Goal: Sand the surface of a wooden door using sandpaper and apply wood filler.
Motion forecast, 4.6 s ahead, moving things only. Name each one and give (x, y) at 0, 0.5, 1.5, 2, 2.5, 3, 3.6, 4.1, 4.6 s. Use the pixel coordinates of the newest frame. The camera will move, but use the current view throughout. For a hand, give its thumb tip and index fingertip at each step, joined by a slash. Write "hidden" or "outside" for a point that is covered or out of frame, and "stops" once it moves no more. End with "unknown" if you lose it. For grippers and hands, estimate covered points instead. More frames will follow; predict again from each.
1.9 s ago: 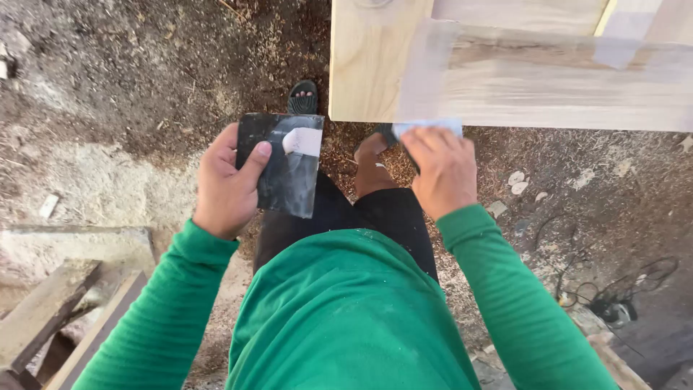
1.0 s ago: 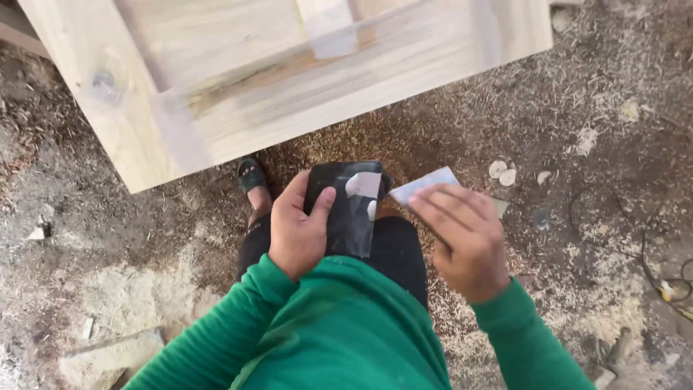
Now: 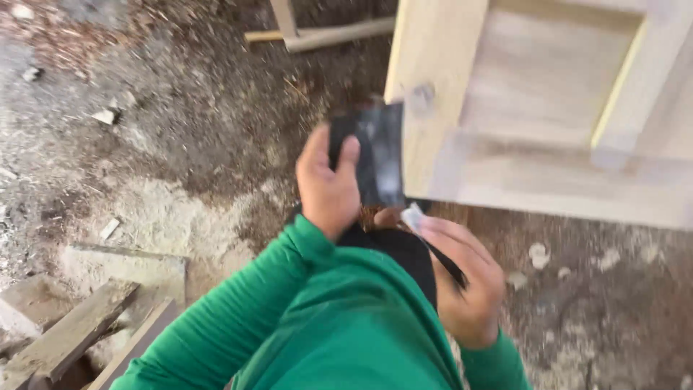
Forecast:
large dark metal scraper plate with filler: (370, 154) (401, 127) (279, 122) (268, 127) (298, 141) (333, 151) (298, 159) (391, 170) (640, 304)
small metal scraper with black grip: (431, 243) (490, 152) (424, 106) (431, 41) (404, 159) (424, 125) (412, 108) (472, 248) (594, 336)
left hand: (358, 136)/(358, 122) (387, 106)/(388, 87) (266, 111)/(265, 99) (256, 118)/(257, 108) (287, 127)/(286, 116) (314, 135)/(320, 115) (279, 147)/(282, 130) (377, 149)/(382, 140) (645, 281)/(650, 269)
right hand: (425, 248)/(409, 228) (491, 158)/(482, 132) (416, 129)/(404, 96) (446, 59)/(430, 38) (418, 177)/(397, 149) (434, 162)/(406, 135) (422, 119)/(407, 106) (464, 253)/(483, 232) (587, 333)/(611, 328)

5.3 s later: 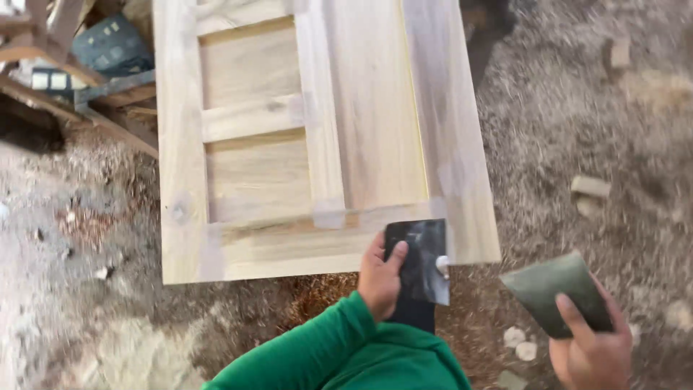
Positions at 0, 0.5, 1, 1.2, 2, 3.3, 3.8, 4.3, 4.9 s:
large dark metal scraper plate with filler: (417, 260) (560, 167) (652, 106) (640, 14) outside outside outside outside outside
small metal scraper with black grip: (556, 296) (661, 185) outside outside outside outside outside outside outside
left hand: (405, 239)/(407, 226) (544, 157)/(539, 143) (636, 97)/(624, 89) (623, 15)/(610, 12) outside outside outside outside outside

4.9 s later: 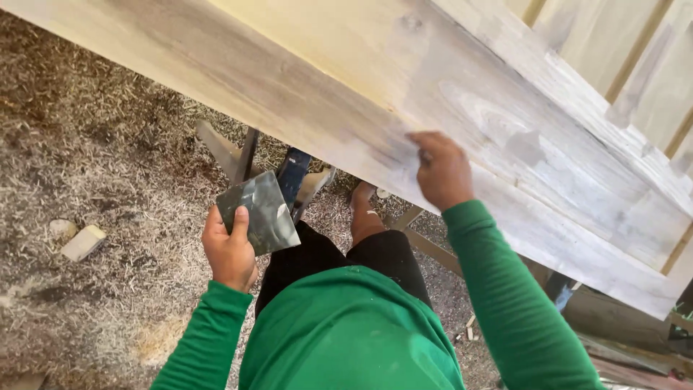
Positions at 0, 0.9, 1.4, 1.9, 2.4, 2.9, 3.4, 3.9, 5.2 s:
large dark metal scraper plate with filler: (259, 214) (408, 267) (398, 247) (331, 247) (321, 222) (324, 209) (382, 218) (525, 235) (424, 221)
small metal scraper with black grip: (420, 149) (443, 267) (464, 281) (441, 191) (431, 191) (436, 188) (434, 271) (574, 247) (547, 142)
left hand: (240, 209)/(240, 200) (392, 239)/(402, 222) (391, 231)/(390, 218) (313, 246)/(310, 232) (303, 217)/(301, 204) (313, 196)/(314, 182) (374, 209)/(377, 199) (523, 222)/(523, 209) (418, 221)/(408, 212)
right hand: (418, 151)/(405, 135) (434, 291)/(430, 270) (463, 309)/(449, 286) (432, 216)/(419, 198) (429, 219)/(426, 188) (427, 218)/(420, 192) (443, 301)/(444, 286) (562, 261)/(566, 245) (557, 159)/(529, 158)

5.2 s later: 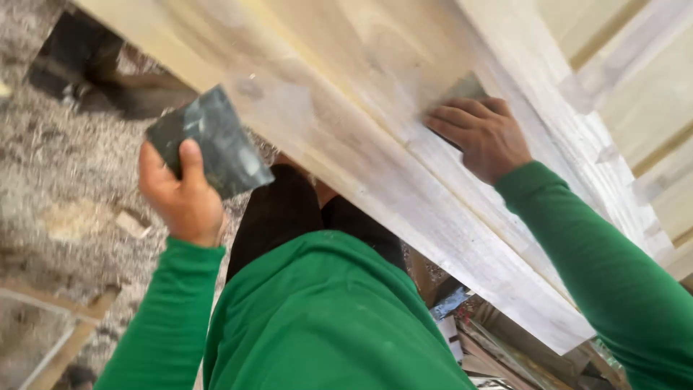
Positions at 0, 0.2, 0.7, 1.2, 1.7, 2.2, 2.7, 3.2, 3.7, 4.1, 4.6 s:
large dark metal scraper plate with filler: (209, 144) (209, 143) (199, 149) (197, 156) (202, 156) (216, 174) (173, 187) (179, 181) (318, 193) (418, 311) (369, 309)
small metal scraper with black grip: (457, 104) (468, 124) (448, 94) (417, 62) (455, 128) (433, 80) (444, 97) (452, 115) (384, 282) (483, 268) (394, 329)
left hand: (191, 140)/(184, 125) (189, 139)/(185, 124) (181, 144)/(177, 133) (176, 151)/(174, 145) (181, 153)/(178, 145) (195, 168)/(190, 157) (152, 184)/(147, 177) (155, 177)/(152, 169) (294, 184)/(295, 164) (413, 289)/(426, 264) (354, 304)/(364, 286)
right hand: (465, 133)/(427, 120) (479, 139)/(441, 133) (456, 123)/(415, 107) (444, 84)/(401, 84) (470, 160)/(431, 142) (454, 104)/(408, 93) (476, 101)/(426, 105) (473, 121)/(436, 121) (405, 275)/(389, 283) (455, 293)/(455, 299) (389, 338)/(407, 320)

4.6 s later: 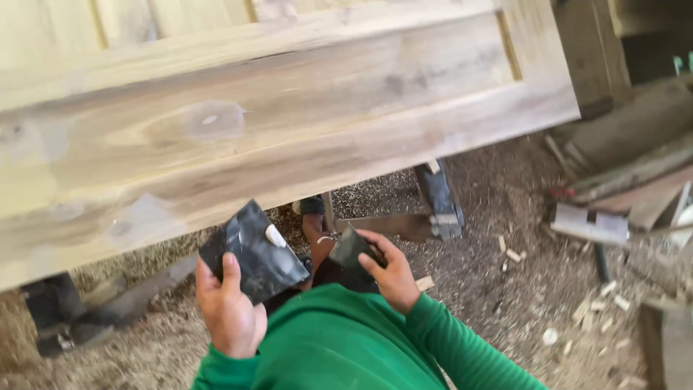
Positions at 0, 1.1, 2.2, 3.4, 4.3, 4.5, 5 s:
large dark metal scraper plate with filler: (253, 252) (565, 286) outside outside outside outside outside
small metal scraper with black grip: (355, 253) (606, 316) outside outside outside outside outside
left hand: (226, 259)/(224, 243) (567, 275)/(563, 259) outside outside outside outside outside
right hand: (360, 263)/(356, 238) (625, 313)/(617, 312) outside outside outside outside outside

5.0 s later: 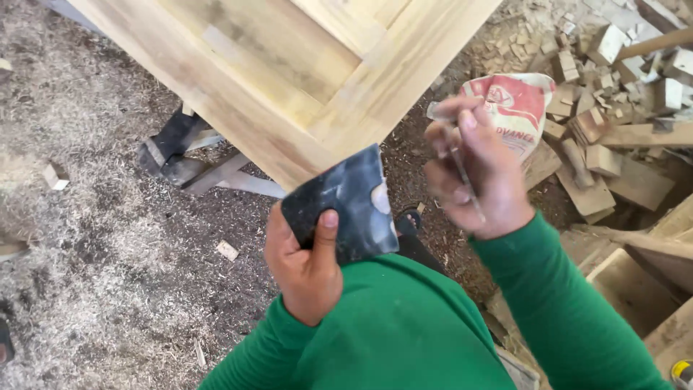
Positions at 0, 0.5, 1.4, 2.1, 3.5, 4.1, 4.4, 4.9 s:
large dark metal scraper plate with filler: (341, 208) (328, 185) (362, 179) (319, 206) (145, 191) (158, 215) (164, 207) (163, 221)
small metal scraper with black grip: (463, 171) (439, 228) (413, 219) (436, 190) (253, 117) (174, 68) (208, 86) (207, 111)
left hand: (329, 212)/(319, 193) (319, 199)/(299, 181) (352, 195)/(339, 174) (317, 219)/(310, 201) (139, 191)/(133, 191) (152, 216)/(149, 216) (158, 210)/(156, 210) (157, 221)/(157, 222)
right hand: (463, 128)/(449, 113) (414, 200)/(405, 229) (391, 199)/(394, 220) (447, 176)/(449, 181) (267, 117)/(243, 125) (181, 58)/(170, 68) (206, 75)/(201, 89) (212, 99)/(200, 112)

